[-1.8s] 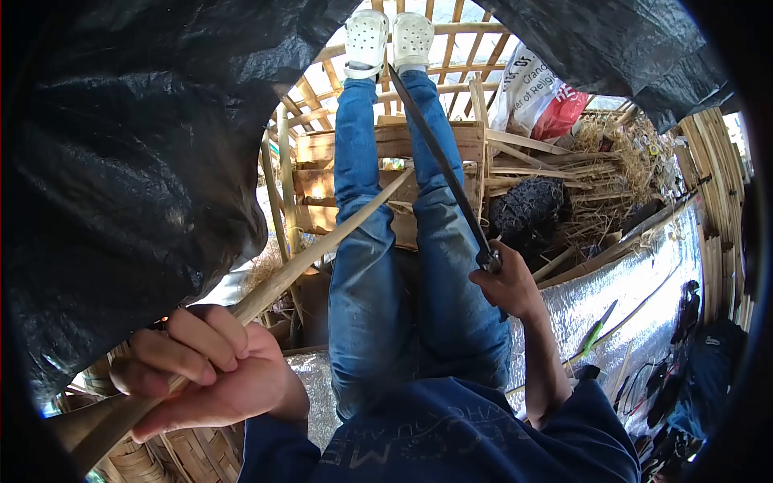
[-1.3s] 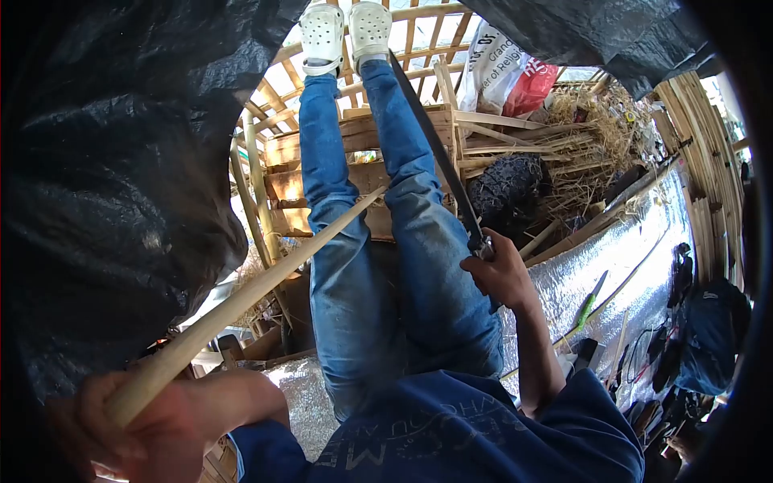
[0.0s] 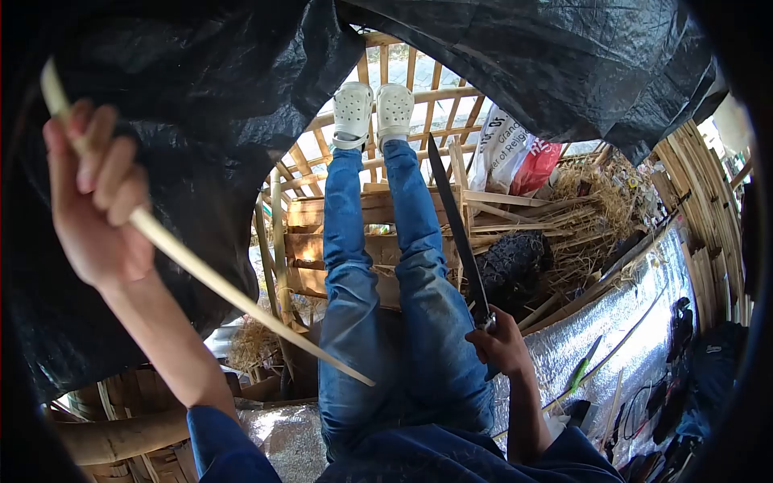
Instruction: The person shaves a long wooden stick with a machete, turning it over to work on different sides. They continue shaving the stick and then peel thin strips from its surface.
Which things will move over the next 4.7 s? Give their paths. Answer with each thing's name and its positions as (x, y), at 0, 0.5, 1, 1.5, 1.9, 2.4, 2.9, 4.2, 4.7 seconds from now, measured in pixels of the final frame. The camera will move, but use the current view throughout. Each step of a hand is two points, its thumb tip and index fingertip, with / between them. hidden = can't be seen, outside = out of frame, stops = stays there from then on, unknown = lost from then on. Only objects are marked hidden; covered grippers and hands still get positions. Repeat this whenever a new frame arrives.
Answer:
long wooden stick: (223, 287) (111, 194) (328, 212) (330, 225) (333, 261) (345, 267) (366, 278) (352, 323) (340, 313)
machete: (463, 242) (458, 230) (465, 240) (464, 247) (453, 250) (457, 256) (450, 258) (380, 267) (304, 359)
left hand: (54, 133)/(74, 141) (102, 304)/(127, 332) (335, 190)/(337, 199) (350, 166)/(354, 172) (345, 198)/(348, 200) (356, 196)/(362, 203) (368, 185)/(374, 192) (337, 415)/(372, 376) outside/(333, 468)
right hand: (470, 335)/(475, 311) (467, 323)/(469, 309) (474, 338)/(477, 319) (476, 341)/(479, 330) (468, 340)/(472, 331) (470, 347)/(471, 332) (470, 352)/(475, 346) (432, 352)/(445, 346) (432, 383)/(434, 367)

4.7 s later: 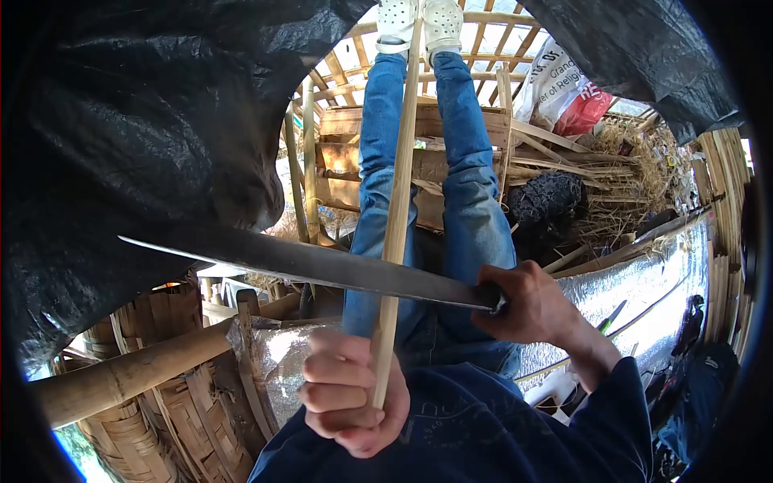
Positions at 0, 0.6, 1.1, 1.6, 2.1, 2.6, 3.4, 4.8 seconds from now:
long wooden stick: (400, 208) (375, 190) (379, 174) (404, 169) (385, 161) (393, 169) (409, 172) (378, 162)
machete: (338, 269) (323, 328) (349, 190) (388, 117) (339, 233) (398, 122) (364, 235) (318, 257)
left hand: (358, 450)/(370, 411) (280, 411)/(340, 396) (310, 406)/(356, 384) (370, 411)/(397, 391) (332, 384)/(366, 379) (375, 398)/(394, 382) (431, 388)/(414, 377) (298, 391)/(351, 389)
right hand: (481, 310)/(486, 291) (467, 309)/(466, 285) (457, 225)/(462, 220) (472, 162)/(471, 160) (453, 212)/(447, 206) (472, 154)/(475, 148) (478, 236)/(473, 224) (445, 265)/(446, 256)

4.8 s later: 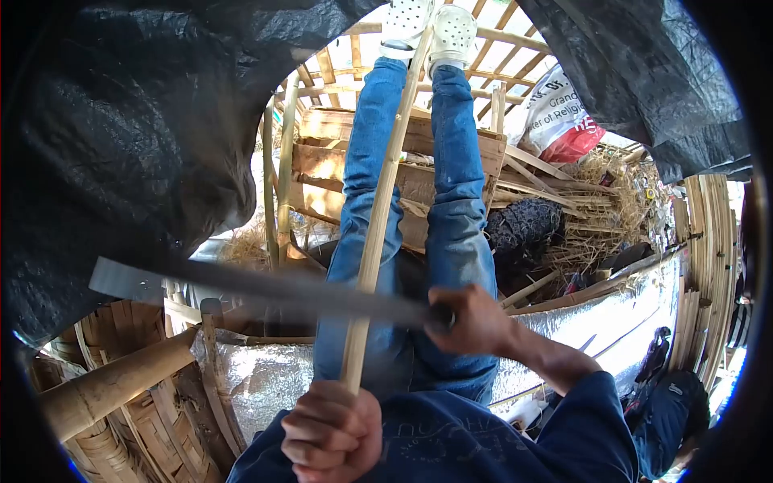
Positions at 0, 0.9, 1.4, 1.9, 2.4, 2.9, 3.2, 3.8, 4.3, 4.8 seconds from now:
long wooden stick: (382, 211) (393, 201) (387, 195) (399, 200) (388, 194) (399, 192) (404, 189) (408, 206) stops
machete: (296, 293) (408, 85) (323, 241) (361, 134) (373, 102) (373, 133) (392, 76) (378, 131) (380, 121) (353, 185)
left hand: (300, 471)/(347, 457) (334, 469)/(350, 457) (343, 462)/(365, 447) (387, 464)/(384, 444) (356, 438)/(372, 428) (389, 462)/(392, 445) (392, 461)/(398, 445) (404, 459)/(398, 441) (411, 445)/(401, 432) (401, 446)/(398, 432)
right hand: (433, 313)/(435, 302) (455, 133)/(458, 132) (440, 240)/(437, 232) (452, 175)/(452, 169) (449, 133)/(448, 123) (455, 163)/(452, 155) (459, 129)/(462, 125) (473, 163)/(470, 158) (470, 164)/(468, 158) (454, 224)/(452, 213)

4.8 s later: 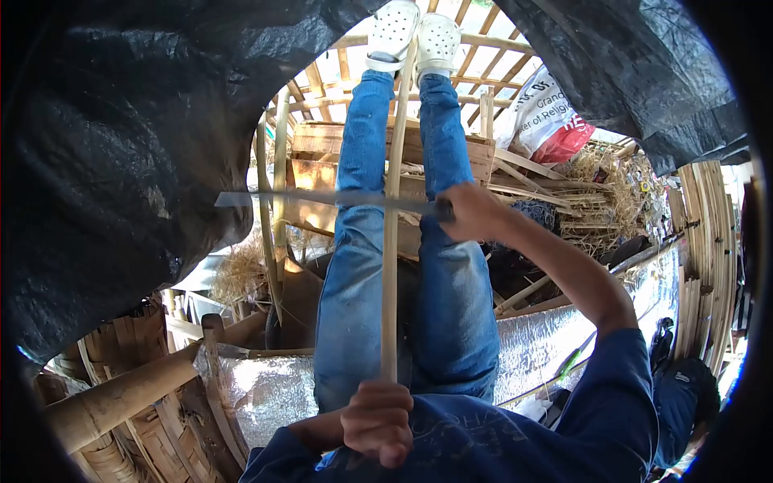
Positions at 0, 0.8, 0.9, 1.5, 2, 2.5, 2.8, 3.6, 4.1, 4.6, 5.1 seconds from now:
long wooden stick: (391, 220) (402, 211) (406, 217) (403, 207) (408, 202) (408, 227) (415, 248) (338, 231) (338, 232) (331, 229) (330, 222)
machete: (344, 198) (336, 296) (337, 247) (333, 267) (424, 69) (532, 168) (523, 185) (503, 173) (447, 190) (346, 159) (324, 160)
left hand: (397, 447)/(395, 435) (409, 439)/(390, 435) (429, 457)/(408, 445) (422, 473)/(405, 453) (409, 469)/(391, 452) (413, 433)/(410, 384) outside/(400, 446) outside outside (213, 452)/(211, 455) (213, 454)/(210, 456)
right hand: (444, 231)/(442, 220) (455, 281)/(448, 269) (452, 252)/(449, 241) (450, 254)/(442, 249) (469, 133)/(477, 132) (509, 263)/(515, 268) (506, 288)/(510, 292) (499, 284)/(498, 273) (487, 287)/(492, 277) (441, 214)/(443, 207) (423, 202)/(428, 193)

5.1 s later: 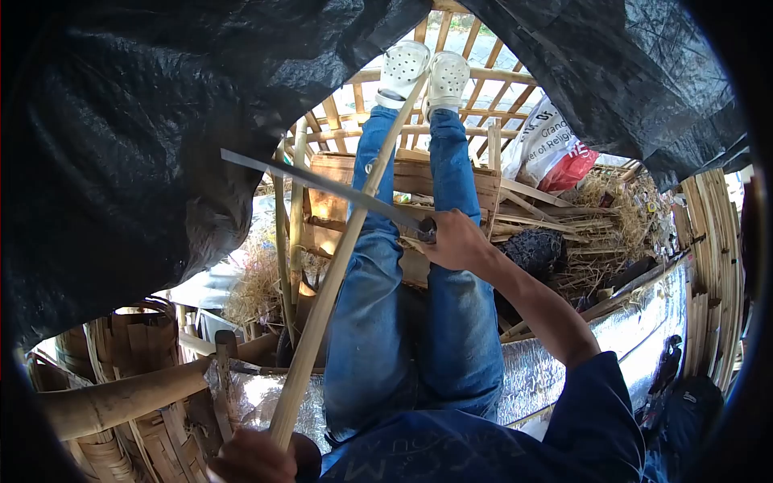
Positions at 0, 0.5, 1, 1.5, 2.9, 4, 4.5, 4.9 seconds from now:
long wooden stick: (347, 244) (360, 235) (367, 232) (342, 245) (364, 258) (384, 255) (366, 254) (358, 242)
machete: (341, 191) (332, 235) (338, 194) (443, 103) (452, 90) (422, 155) (439, 144) (443, 154)
left hand: (226, 442)/(222, 444) (284, 430)/(290, 432) outside outside outside outside outside (286, 399)/(284, 406)
right hand: (431, 230)/(435, 223) (440, 255)/(441, 247) (437, 220)/(439, 213) (472, 200)/(476, 192) (474, 187)/(483, 183) (464, 200)/(472, 192) (465, 184)/(471, 183) (468, 200)/(473, 192)

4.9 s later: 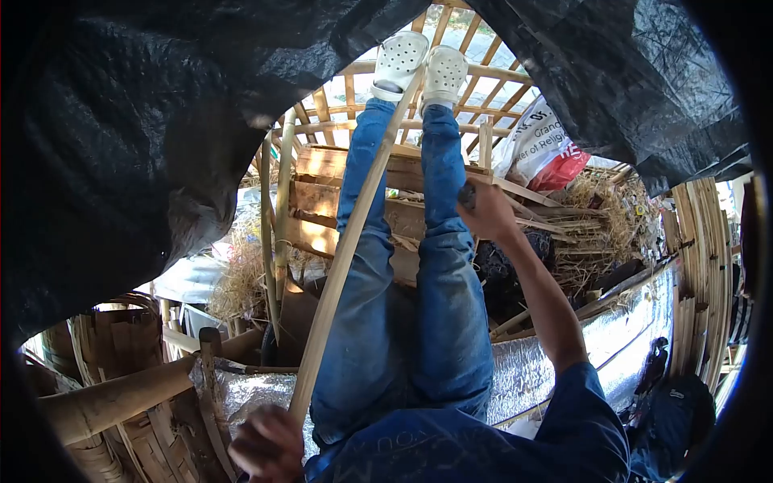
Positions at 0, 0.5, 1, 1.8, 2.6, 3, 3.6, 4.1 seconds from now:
long wooden stick: (349, 242) (375, 257) (374, 255) (375, 254) (378, 248) (378, 250) (380, 250) (379, 258)
machete: (437, 151) (358, 233) (372, 213) (381, 185) (377, 191) (378, 190) (374, 206) (370, 199)
left hand: (276, 407)/(274, 414) (376, 330)/(356, 317) (373, 222)/(388, 234) (381, 217)/(387, 240) (385, 190)/(397, 211) (385, 190)/(392, 212) (384, 192)/(392, 213) (393, 214)/(399, 221)
right hand: (461, 199)/(467, 190) (433, 248)/(433, 224) (437, 246)/(449, 237) (447, 218)/(458, 212) (443, 224)/(454, 215) (438, 224)/(452, 217) (436, 233)/(450, 225) (431, 225)/(445, 218)

